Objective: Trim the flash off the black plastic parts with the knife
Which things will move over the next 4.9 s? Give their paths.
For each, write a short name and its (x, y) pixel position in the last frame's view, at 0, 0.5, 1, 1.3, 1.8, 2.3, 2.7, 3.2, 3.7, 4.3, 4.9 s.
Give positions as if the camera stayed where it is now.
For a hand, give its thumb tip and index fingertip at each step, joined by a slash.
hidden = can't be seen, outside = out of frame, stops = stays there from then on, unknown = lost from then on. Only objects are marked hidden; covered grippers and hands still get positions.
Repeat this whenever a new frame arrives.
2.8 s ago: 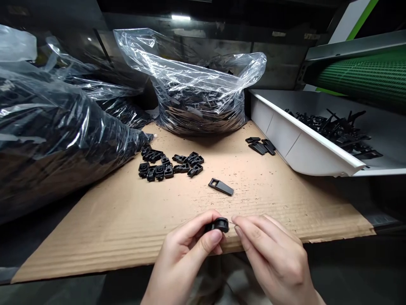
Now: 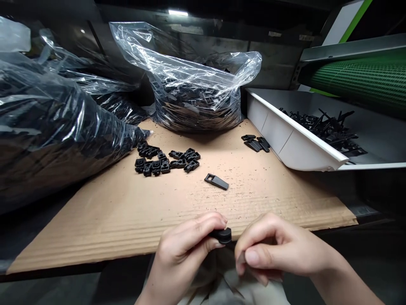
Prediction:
craft knife with cream handle: (249, 258) (253, 246) (256, 236) (269, 237) (262, 224) (268, 220) (267, 220) (264, 217) (267, 211) (262, 218) (262, 224)
flat black plastic lever: (216, 181) (216, 181) (216, 181) (222, 173) (208, 209) (218, 211) (219, 211) (218, 207) (221, 211) (224, 219) (218, 217)

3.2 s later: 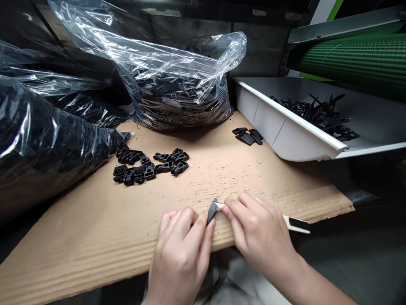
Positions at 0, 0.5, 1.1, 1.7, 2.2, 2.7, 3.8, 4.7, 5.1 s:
craft knife with cream handle: (261, 218) (264, 212) (259, 223) (260, 228) (258, 225) (273, 234) (264, 249) (294, 245) (302, 254)
flat black plastic lever: (211, 213) (215, 218) (217, 228) (211, 227) (215, 225) (215, 228) (216, 236) (216, 247) (214, 247)
left hand: (210, 224)/(212, 230) (207, 230)/(215, 223) (208, 234)/(217, 241) (204, 230)/(212, 237) (210, 236)/(215, 233) (212, 238)/(218, 237) (206, 245)/(213, 244) (210, 234)/(204, 266) (212, 236)/(205, 265)
right hand: (231, 200)/(232, 210) (229, 206)/(226, 195) (237, 218)/(226, 211) (241, 226)/(227, 217) (246, 217)/(230, 216) (237, 215)/(240, 234) (255, 239)/(232, 224) (265, 255)/(238, 243) (267, 265)/(239, 247)

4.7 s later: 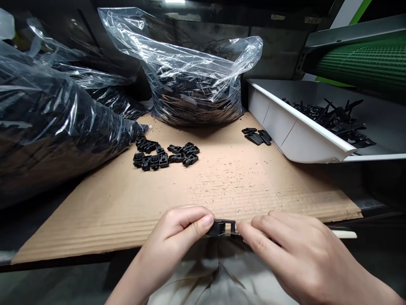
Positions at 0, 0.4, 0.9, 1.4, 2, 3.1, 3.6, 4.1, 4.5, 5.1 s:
craft knife with cream handle: (292, 231) (299, 239) (314, 239) (258, 245) (270, 231) (268, 229) (253, 230) (251, 224) (255, 226) (257, 224)
flat black plastic lever: (219, 228) (217, 228) (218, 226) (217, 213) (222, 214) (222, 216) (218, 220) (212, 214) (214, 215) (213, 211)
left hand: (214, 216)/(208, 242) (216, 219)/(208, 243) (216, 218)/(209, 247) (227, 200)/(223, 185) (228, 217)/(234, 221) (220, 219)/(231, 212) (210, 224)/(224, 215) (212, 218)/(223, 208) (213, 220)/(224, 209) (213, 216)/(221, 206)
right hand: (264, 237)/(239, 227) (265, 244)/(240, 230) (260, 233)/(251, 239) (223, 251)/(224, 218) (247, 225)/(231, 221) (257, 224)/(242, 220) (246, 223)/(231, 226) (240, 213)/(235, 233) (234, 213)/(239, 238) (239, 213)/(231, 225)

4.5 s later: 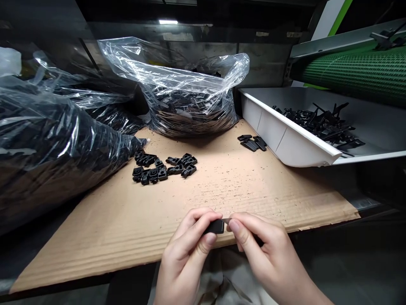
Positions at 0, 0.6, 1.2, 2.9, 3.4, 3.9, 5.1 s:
craft knife with cream handle: (254, 236) (255, 233) (260, 236) outside outside (222, 187) hidden
black plastic sprue runner: (386, 37) (386, 37) (386, 37) (386, 37) (298, 116) (216, 190) hidden
right hand: (233, 224)/(239, 250) (237, 223)/(231, 237) (237, 227)/(226, 210) (364, 22)/(337, 51) outside (223, 181)/(197, 156) unknown

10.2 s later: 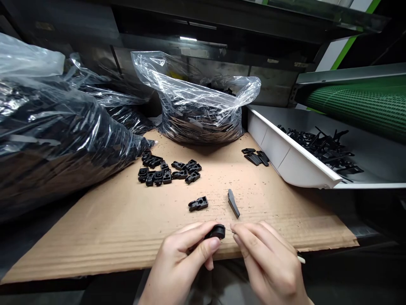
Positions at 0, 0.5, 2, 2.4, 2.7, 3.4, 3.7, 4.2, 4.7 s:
craft knife with cream handle: (265, 244) (263, 243) (244, 287) (242, 251) (240, 249) (237, 227) (253, 237) (256, 242) (250, 252)
black plastic latch block: (216, 232) (215, 232) (219, 239) (215, 227) (215, 227) (217, 231) (216, 232) (217, 237) (217, 242)
left hand: (218, 233)/(225, 248) (218, 233)/(223, 251) (214, 243)/(226, 230) (218, 235)/(221, 222) (217, 236)/(220, 220) (220, 243)/(227, 231) (218, 239)/(221, 222) (210, 238)/(223, 229) (206, 241)/(221, 234)
right hand: (245, 241)/(229, 229) (243, 241)/(227, 228) (228, 276)/(225, 303) (235, 250)/(222, 232) (233, 247)/(220, 235) (220, 222)/(218, 211) (233, 216)/(229, 214) (237, 223)/(236, 240) (231, 244)/(230, 263)

